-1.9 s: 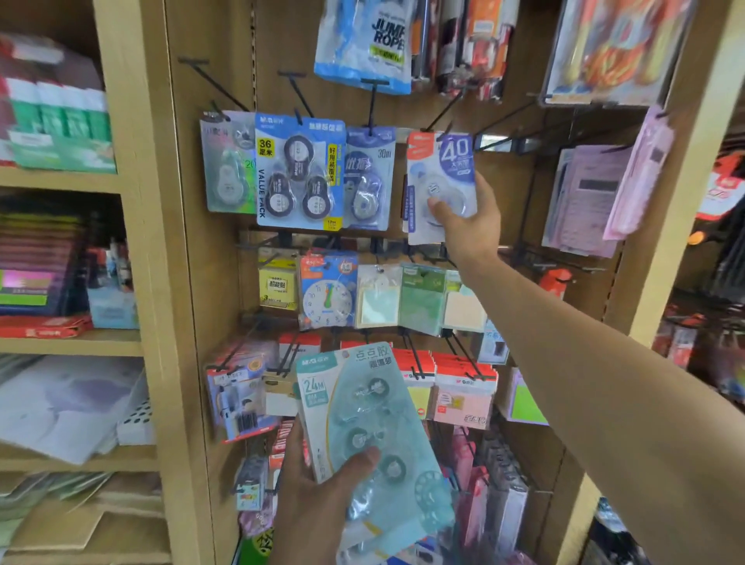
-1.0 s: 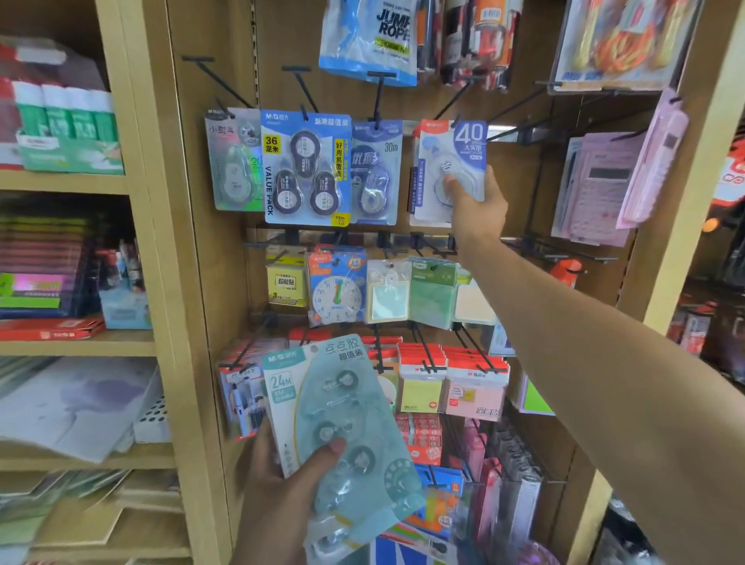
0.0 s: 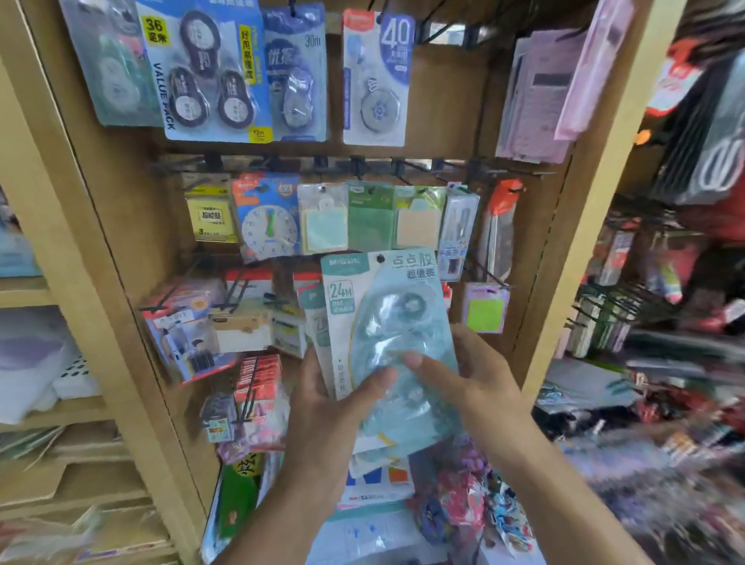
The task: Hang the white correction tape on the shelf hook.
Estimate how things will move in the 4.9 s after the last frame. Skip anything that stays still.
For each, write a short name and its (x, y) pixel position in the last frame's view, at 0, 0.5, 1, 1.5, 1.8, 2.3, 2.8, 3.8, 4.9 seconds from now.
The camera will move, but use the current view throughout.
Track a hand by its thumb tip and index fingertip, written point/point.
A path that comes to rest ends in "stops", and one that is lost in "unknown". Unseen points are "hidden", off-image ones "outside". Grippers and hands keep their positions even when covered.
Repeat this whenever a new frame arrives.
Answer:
teal 24m tape three-pack: (390, 353) (506, 293) (511, 97) (485, 53) (466, 91) (466, 74) (453, 86) (464, 84) hidden
teal 24m tape three-pack: (361, 370) (377, 372) (388, 295) (388, 264) (370, 271) (385, 269) (399, 251) (434, 237) (467, 79)
left hand: (402, 363)/(360, 325) (342, 356)/(346, 338) (349, 265)/(360, 246) (341, 231)/(362, 209) (323, 236)/(343, 211) (337, 244)/(356, 218) (351, 229)/(375, 212) (401, 219)/(414, 203) (456, 152)/(432, 86)
right hand: (410, 357)/(417, 334) (518, 304)/(525, 285) (513, 110)/(565, 76) (496, 58)/(528, 30) (476, 93)/(505, 66) (479, 84)/(503, 61) (459, 86)/(483, 63) (514, 184)/(488, 173) (457, 90)/(502, 60)

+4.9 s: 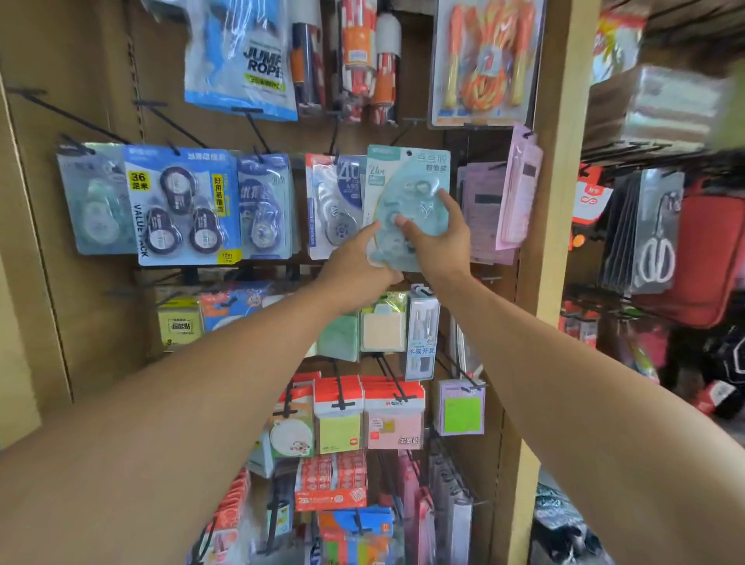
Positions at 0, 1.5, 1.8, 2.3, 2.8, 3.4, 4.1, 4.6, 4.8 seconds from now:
left hand: (401, 270)/(377, 215) (375, 305)/(360, 249) (375, 300)/(340, 242) (367, 289)/(329, 237) (372, 274)/(325, 222) (363, 274)/(328, 218) (371, 282)/(366, 222) (392, 290)/(378, 221) (392, 291)/(382, 223)
right hand: (399, 217)/(437, 191) (396, 219)/(429, 193) (394, 220)/(427, 192) (401, 219)/(434, 190) (402, 220)/(433, 189) (394, 225)/(434, 202) (392, 242)/(410, 207) (424, 258)/(416, 208) (422, 266)/(416, 219)

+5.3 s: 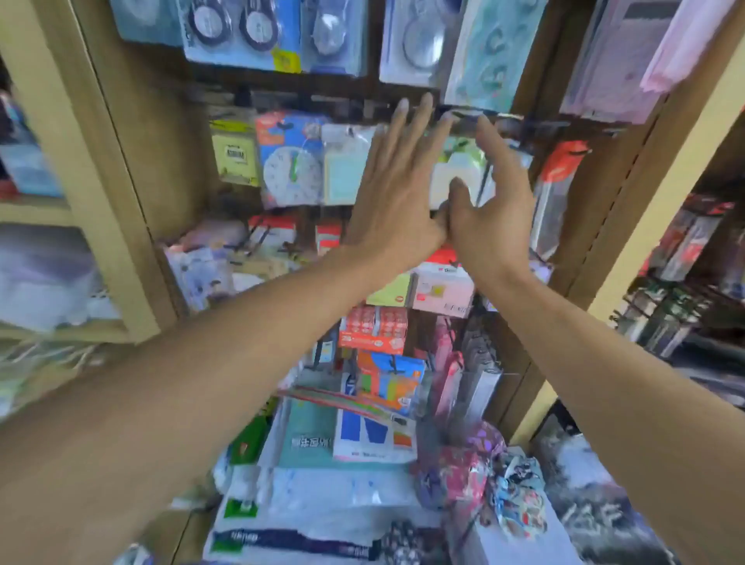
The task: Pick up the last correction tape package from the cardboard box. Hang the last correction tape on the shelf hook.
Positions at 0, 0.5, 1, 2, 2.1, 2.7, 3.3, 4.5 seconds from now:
blue correction tape value pack: hidden outside outside outside outside outside (318, 426) outside
blue correction tape value pack: hidden hidden hidden outside outside outside (287, 434) (111, 101)
left hand: (445, 198)/(438, 114) outside/(245, 540) outside outside outside outside (292, 449)/(282, 449) (105, 103)/(99, 103)
right hand: (462, 186)/(483, 126) (313, 553)/(306, 517) outside outside outside outside (333, 448)/(346, 420) outside

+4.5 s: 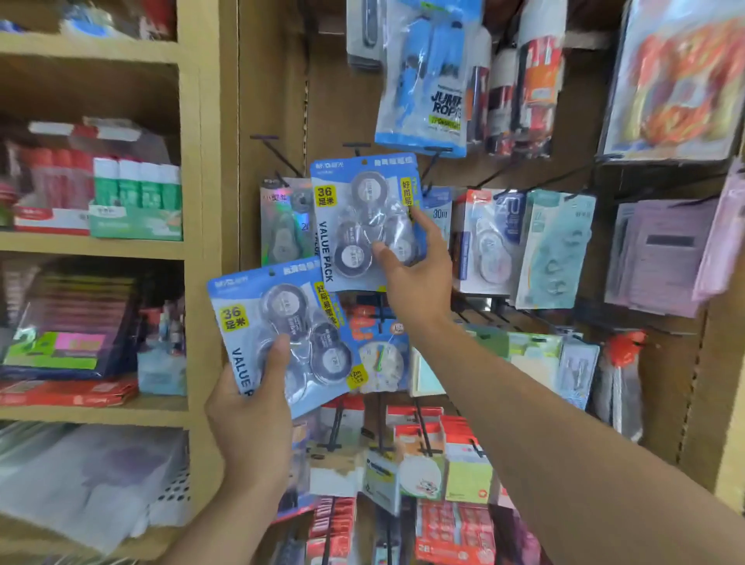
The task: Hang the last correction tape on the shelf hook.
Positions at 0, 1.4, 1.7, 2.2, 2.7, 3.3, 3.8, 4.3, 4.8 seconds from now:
blue correction tape value pack: (368, 221) (347, 236) hidden hidden hidden hidden hidden hidden hidden
blue correction tape value pack: (287, 339) (320, 321) (349, 239) (355, 221) (351, 233) stops
left hand: (282, 341)/(279, 342) (310, 317)/(308, 316) (341, 230)/(331, 235) (351, 226)/(312, 198) (348, 227)/(309, 200) (345, 229)/(308, 199) (346, 236)/(339, 187) (349, 242)/(341, 189) (347, 252)/(339, 195)
right hand: (377, 243)/(410, 211) (382, 245)/(388, 244) (364, 272)/(401, 237) (365, 243)/(401, 210) (363, 247)/(398, 219) (360, 249)/(388, 212) (359, 231)/(368, 188) (358, 241)/(367, 194) (357, 250)/(370, 206)

